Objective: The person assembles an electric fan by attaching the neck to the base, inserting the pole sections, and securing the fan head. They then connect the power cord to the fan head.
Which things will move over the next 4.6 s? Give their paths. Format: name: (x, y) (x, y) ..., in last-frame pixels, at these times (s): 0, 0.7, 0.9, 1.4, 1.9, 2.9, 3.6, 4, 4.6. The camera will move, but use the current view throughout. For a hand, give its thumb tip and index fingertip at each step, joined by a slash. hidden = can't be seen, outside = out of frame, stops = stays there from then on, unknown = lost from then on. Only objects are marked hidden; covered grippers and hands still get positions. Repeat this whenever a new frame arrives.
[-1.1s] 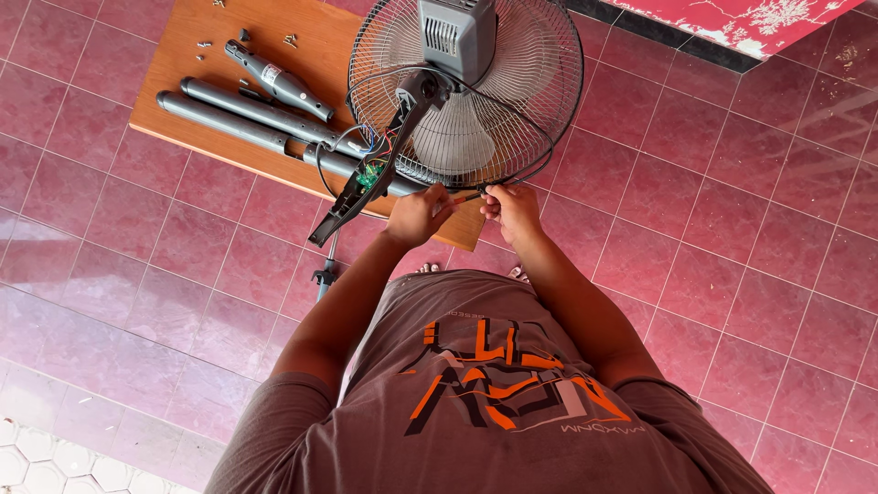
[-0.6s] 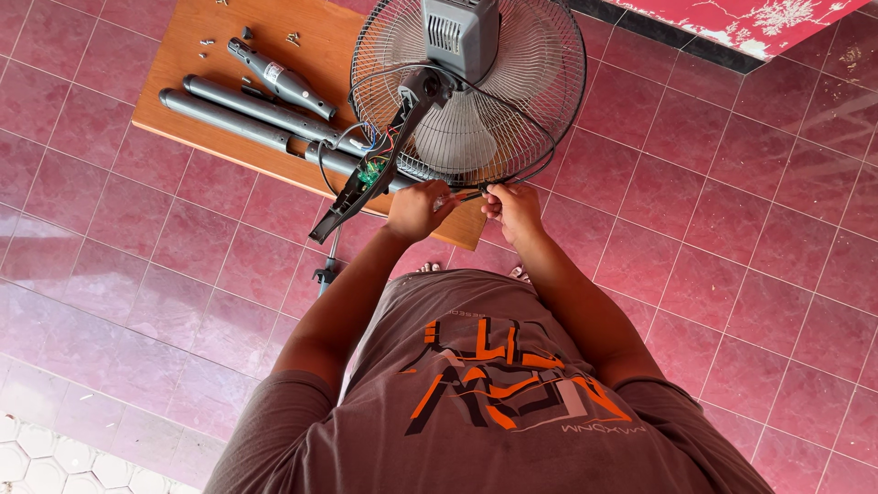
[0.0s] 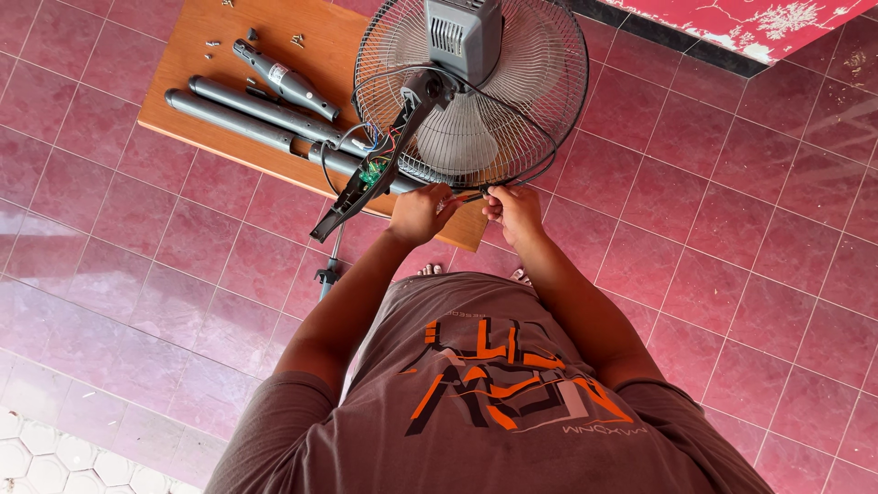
left hand: (460, 204)/(446, 202) (460, 207)/(448, 199) (458, 204)/(448, 200) (458, 204)/(448, 198) (473, 198)/(461, 209) (481, 188)/(481, 201) (446, 209)/(442, 215) (449, 207)/(439, 212) (445, 207)/(435, 209)
right hand: (492, 187)/(491, 194) (493, 187)/(492, 194) (493, 187)/(492, 194) (494, 188)/(493, 194) (493, 188)/(492, 195) (493, 187)/(487, 195) (482, 186)/(477, 197) stops

